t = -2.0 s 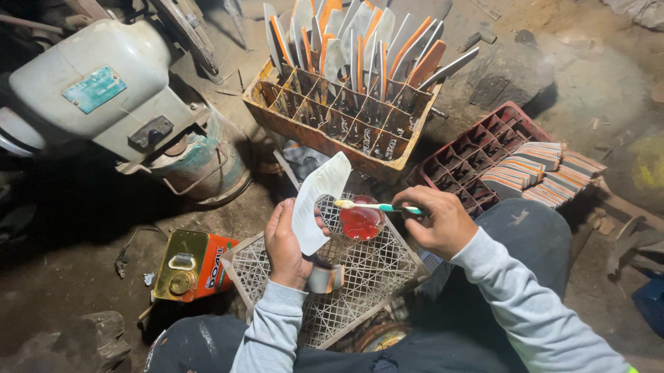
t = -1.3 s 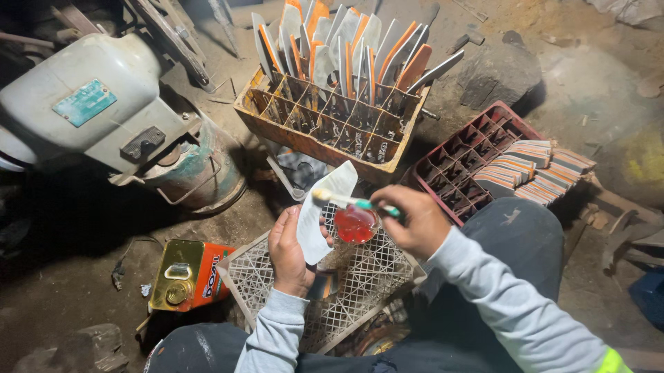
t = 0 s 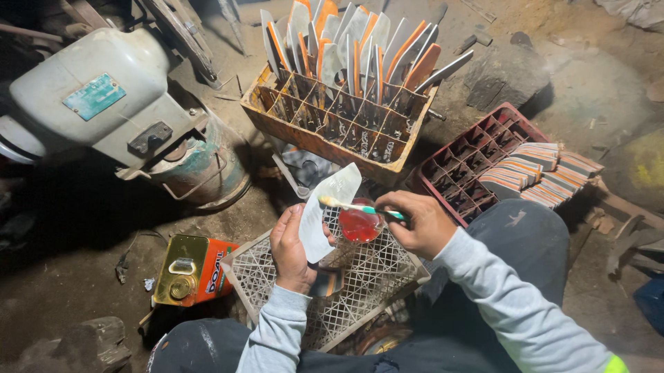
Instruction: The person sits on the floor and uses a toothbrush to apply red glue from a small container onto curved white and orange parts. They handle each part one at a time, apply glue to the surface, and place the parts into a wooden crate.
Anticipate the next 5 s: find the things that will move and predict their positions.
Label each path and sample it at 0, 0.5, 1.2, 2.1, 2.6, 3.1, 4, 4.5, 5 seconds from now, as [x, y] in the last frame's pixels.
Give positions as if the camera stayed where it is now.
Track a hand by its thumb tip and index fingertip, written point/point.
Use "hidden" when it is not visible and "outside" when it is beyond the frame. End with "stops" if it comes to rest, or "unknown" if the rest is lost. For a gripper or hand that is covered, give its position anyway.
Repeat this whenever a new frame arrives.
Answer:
green and white toothbrush: [364, 208] [374, 206] [368, 196] [387, 182] [358, 209] [368, 186] [385, 178] [405, 157] [356, 216]
left hand: [294, 206]/[311, 207] [296, 206]/[311, 208] [297, 207]/[313, 209] [288, 204]/[302, 204] [292, 201]/[306, 203] [296, 205]/[302, 202] [289, 205]/[297, 202] [286, 206]/[296, 203] [298, 211]/[300, 197]
right hand: [394, 219]/[382, 203] [401, 214]/[387, 199] [391, 208]/[384, 193] [415, 196]/[402, 180] [389, 217]/[375, 203] [391, 199]/[384, 183] [405, 193]/[398, 178] [427, 178]/[425, 166] [338, 245]/[345, 256]

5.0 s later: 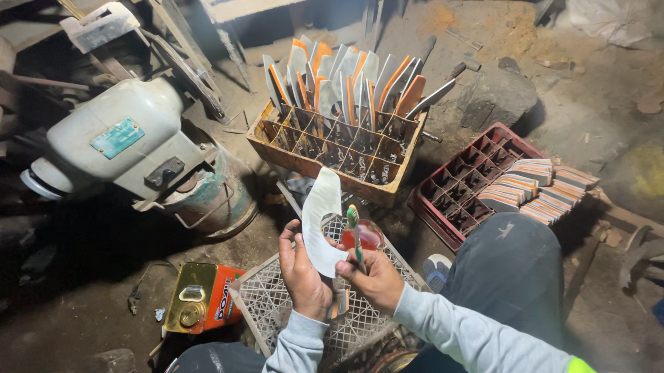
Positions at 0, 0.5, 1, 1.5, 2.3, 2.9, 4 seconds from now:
green and white toothbrush: [356, 237] [398, 225] [394, 233] [377, 238] [398, 239] [406, 246] [387, 218]
curved white part: [315, 221] [356, 244] [370, 274] [321, 223] [328, 227] [332, 232] [341, 234]
left hand: [301, 234]/[302, 221] [335, 257]/[340, 208] [331, 274]/[362, 246] [297, 256]/[299, 219] [305, 257]/[306, 223] [313, 263]/[310, 234] [324, 265]/[323, 235]
right hand: [340, 266]/[347, 276] [408, 254]/[400, 253] [407, 260]/[405, 260] [395, 241]/[386, 226] [414, 243]/[411, 231] [428, 249]/[423, 242] [408, 240]/[401, 225]

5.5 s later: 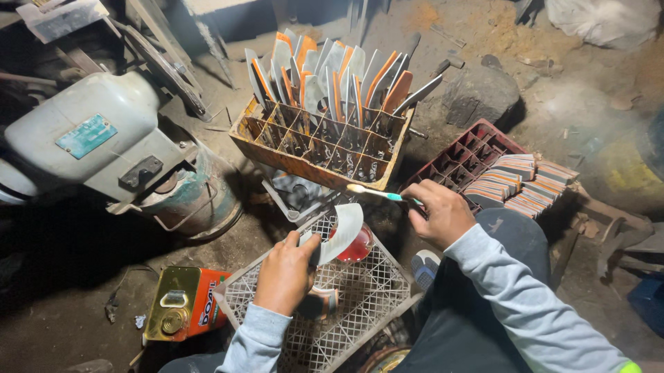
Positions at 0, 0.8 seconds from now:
green and white toothbrush: [389, 195] [362, 232]
left hand: [305, 270]/[316, 237] [313, 252]/[316, 236]
right hand: [409, 214]/[404, 199] [386, 242]/[373, 226]

